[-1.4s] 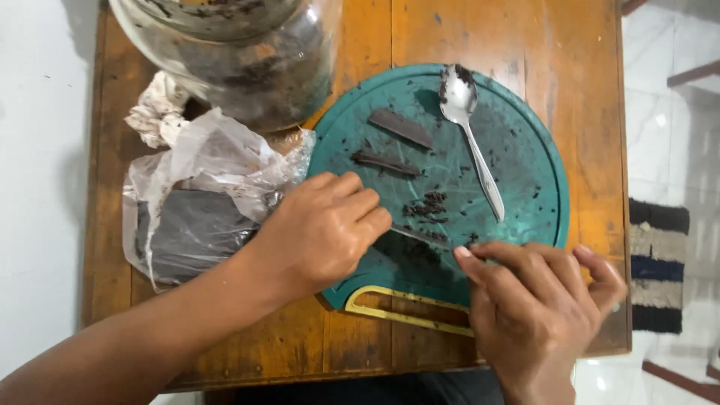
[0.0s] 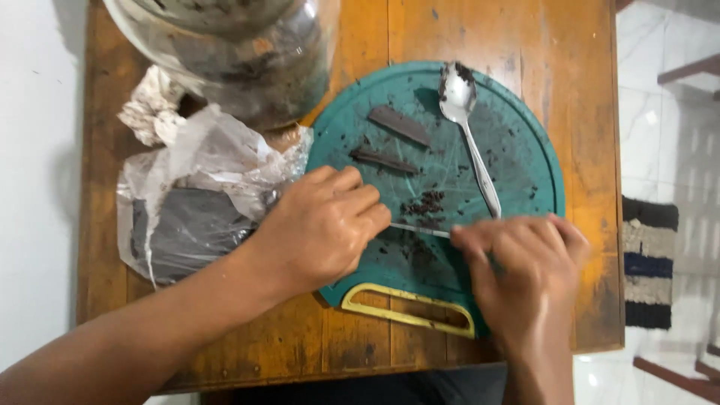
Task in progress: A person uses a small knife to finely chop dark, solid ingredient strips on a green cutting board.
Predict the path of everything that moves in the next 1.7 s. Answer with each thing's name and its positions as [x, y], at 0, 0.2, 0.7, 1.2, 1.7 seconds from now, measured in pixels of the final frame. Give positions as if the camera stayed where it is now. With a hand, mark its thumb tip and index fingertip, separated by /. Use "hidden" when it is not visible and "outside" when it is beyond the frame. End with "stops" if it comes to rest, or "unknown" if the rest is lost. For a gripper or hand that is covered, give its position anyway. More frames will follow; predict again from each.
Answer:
left hand: [361, 207]/[357, 231] [361, 209]/[359, 230] [366, 207]/[360, 228] [375, 206]/[366, 224] [383, 213]/[373, 219]
right hand: [455, 230]/[462, 241] [454, 229]/[458, 234] [455, 223]/[459, 227] [445, 218]/[452, 220] [449, 215]/[457, 217]

